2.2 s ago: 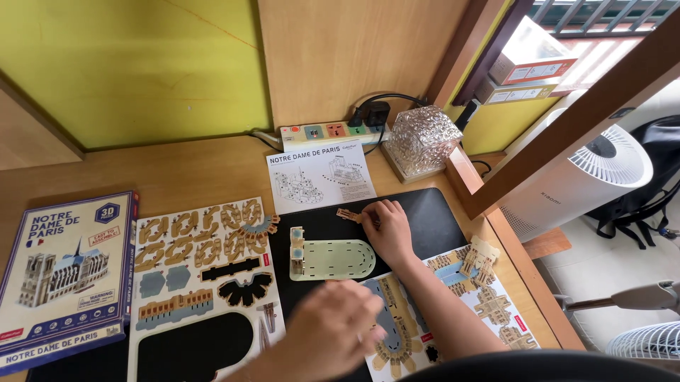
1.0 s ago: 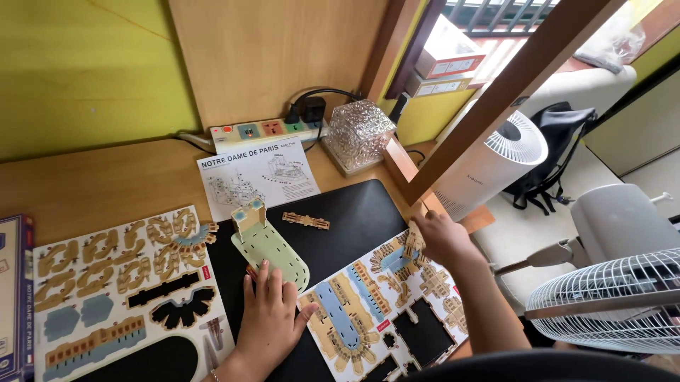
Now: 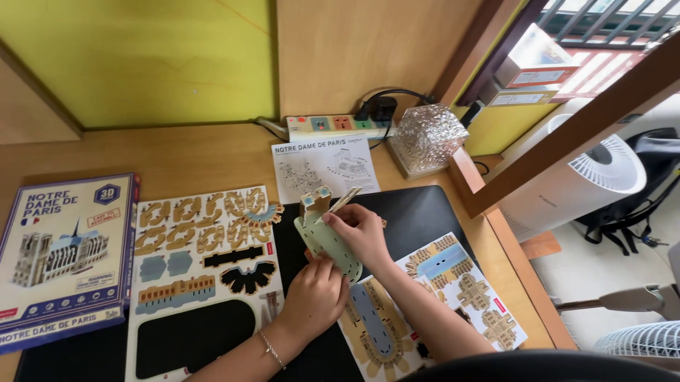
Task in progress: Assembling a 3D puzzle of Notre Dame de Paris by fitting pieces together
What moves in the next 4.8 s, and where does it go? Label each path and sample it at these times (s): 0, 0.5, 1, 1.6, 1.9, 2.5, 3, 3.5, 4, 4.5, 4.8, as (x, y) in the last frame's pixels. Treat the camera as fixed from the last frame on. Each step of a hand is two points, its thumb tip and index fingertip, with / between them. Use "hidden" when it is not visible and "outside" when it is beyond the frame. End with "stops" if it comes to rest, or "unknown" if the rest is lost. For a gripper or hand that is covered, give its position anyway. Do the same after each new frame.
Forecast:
pale green puzzle base with twin towers: (328, 240) (321, 242) (326, 242) (325, 250) stops
cream cathedral facade piece: (341, 203) (326, 209) (320, 211) (316, 211) stops
left hand: (348, 280)/(337, 273) (349, 278)/(336, 282) (339, 269)/(332, 277) (297, 224)/(295, 223) (294, 223)/(294, 222) (292, 222)/(293, 220) (292, 223)/(293, 220) (293, 224)/(294, 220) (298, 221)/(293, 221) stops
right hand: (325, 216)/(331, 219) (315, 222)/(328, 218) (331, 215)/(330, 210) (329, 213)/(329, 210) (332, 213)/(328, 210) (332, 215)/(326, 213) (331, 214)/(325, 212) (330, 212)/(326, 211) (329, 214)/(326, 213) (328, 217)/(328, 214) (326, 211)/(328, 189)

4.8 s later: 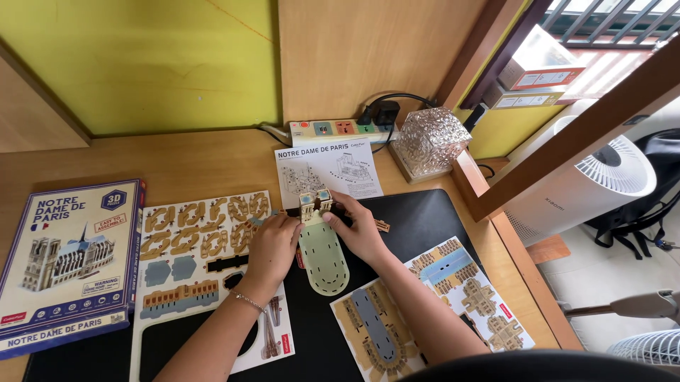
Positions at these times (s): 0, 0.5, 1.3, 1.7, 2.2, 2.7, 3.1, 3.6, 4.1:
pale green puzzle base with twin towers: (322, 253) (322, 251) (321, 252) (323, 251) (324, 253) (321, 254) (317, 254) (318, 255) (321, 224)
cream cathedral facade piece: (316, 211) (318, 212) (318, 212) (317, 212) (314, 213) (314, 212) (314, 213) (316, 215) (297, 208)
left hand: (302, 224)/(297, 225) (306, 223)/(299, 221) (307, 215)/(301, 200) (308, 221)/(298, 196) (308, 223)/(295, 198) (306, 224)/(295, 201) (302, 223)/(295, 203) (301, 228)/(299, 212) (293, 222)/(282, 216)
right hand: (327, 213)/(329, 192) (330, 209)/(324, 194) (321, 217)/(319, 197) (324, 215)/(323, 193) (322, 214)/(325, 190) (321, 214)/(325, 193) (321, 221)/(318, 201) (326, 221)/(319, 203) (342, 205)/(337, 195)

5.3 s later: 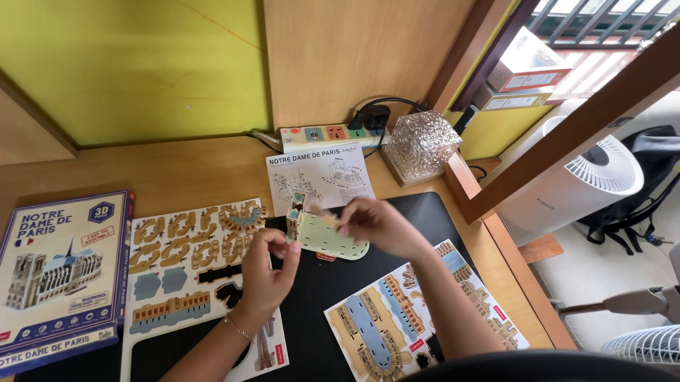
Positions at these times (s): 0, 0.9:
narrow brown puzzle strip: (327, 219) (320, 240)
left hand: (297, 242)/(286, 244) (309, 250)/(306, 226)
right hand: (344, 233)/(341, 223) (327, 235)/(325, 239)

